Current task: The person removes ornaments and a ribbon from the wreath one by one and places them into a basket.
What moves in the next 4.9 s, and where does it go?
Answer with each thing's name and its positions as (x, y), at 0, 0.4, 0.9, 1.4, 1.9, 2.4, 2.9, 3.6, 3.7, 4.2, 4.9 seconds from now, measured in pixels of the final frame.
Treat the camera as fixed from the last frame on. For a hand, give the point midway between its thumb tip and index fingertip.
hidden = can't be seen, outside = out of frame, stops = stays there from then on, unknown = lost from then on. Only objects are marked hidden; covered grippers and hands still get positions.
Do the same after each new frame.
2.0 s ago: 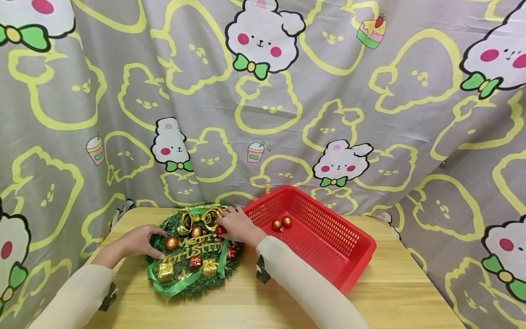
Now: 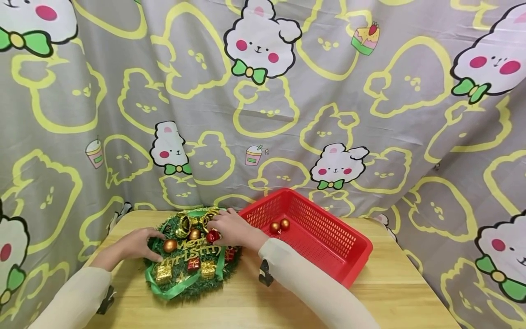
red ball ornament: (213, 236) (217, 235) (225, 232) (240, 218) (255, 210) (265, 211) (273, 216) (272, 222) (272, 223) (271, 225) (270, 227)
right hand: (210, 240) (214, 241) (221, 235) (238, 221) (252, 214) (265, 214) (271, 220) (271, 226) (271, 226) (270, 228) (267, 230)

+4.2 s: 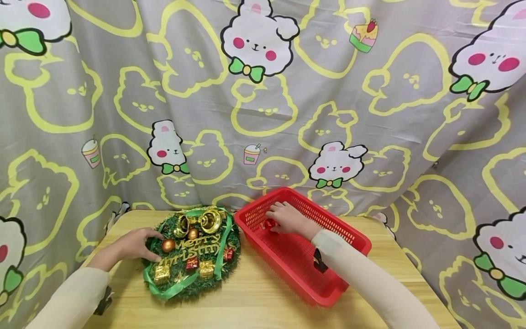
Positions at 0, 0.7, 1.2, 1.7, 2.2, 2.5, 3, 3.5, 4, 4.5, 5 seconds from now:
right hand: (269, 227) (265, 229) (265, 231) (264, 232) (264, 233) (264, 233) (265, 234) (265, 234) (267, 232) (266, 225) (260, 215)

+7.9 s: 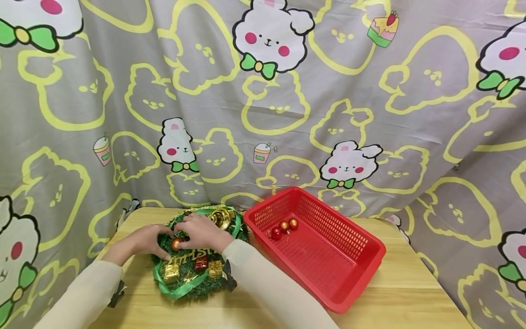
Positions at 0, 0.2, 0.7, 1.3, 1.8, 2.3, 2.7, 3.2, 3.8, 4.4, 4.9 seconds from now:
copper-gold ball ornament: (177, 245) (177, 244) (177, 244) (178, 244) (178, 244) (178, 244) (178, 241) (179, 236) (192, 227) (211, 221) (230, 219)
right hand: (173, 243) (172, 243) (174, 247) (174, 247) (174, 246) (173, 247) (173, 244) (176, 238) (190, 230) (209, 223) (229, 221)

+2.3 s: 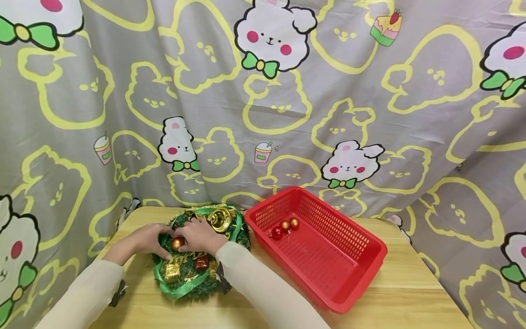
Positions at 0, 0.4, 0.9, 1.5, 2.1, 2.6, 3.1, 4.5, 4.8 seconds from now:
copper-gold ball ornament: (178, 243) (179, 241) (179, 236) (193, 227) (212, 221) (232, 219) (246, 215) (292, 205) (299, 210)
right hand: (173, 246) (174, 244) (177, 237) (191, 230) (210, 223) (231, 221) (245, 217) (292, 207) (300, 214)

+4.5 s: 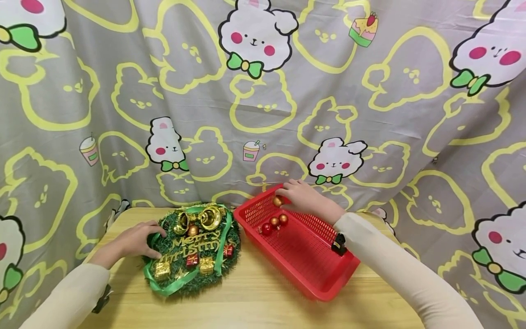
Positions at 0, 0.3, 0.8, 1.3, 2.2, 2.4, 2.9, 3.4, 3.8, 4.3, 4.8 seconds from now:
copper-gold ball ornament: (279, 201) (286, 206) (290, 216) (296, 224) stops
right hand: (279, 203) (287, 210) (291, 218) (291, 222) (291, 221) (291, 218) (281, 207) (258, 196) (234, 196) (205, 210) (193, 224)

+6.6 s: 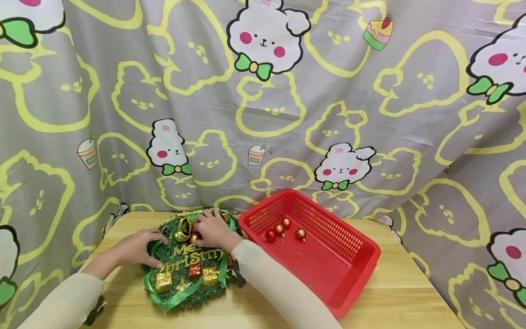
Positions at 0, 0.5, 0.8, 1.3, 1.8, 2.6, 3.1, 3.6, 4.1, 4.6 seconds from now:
copper-gold ball ornament: (195, 238) (194, 238) (194, 239) (195, 241) (197, 241) (196, 241) (198, 238) (197, 238) (199, 236) (204, 232)

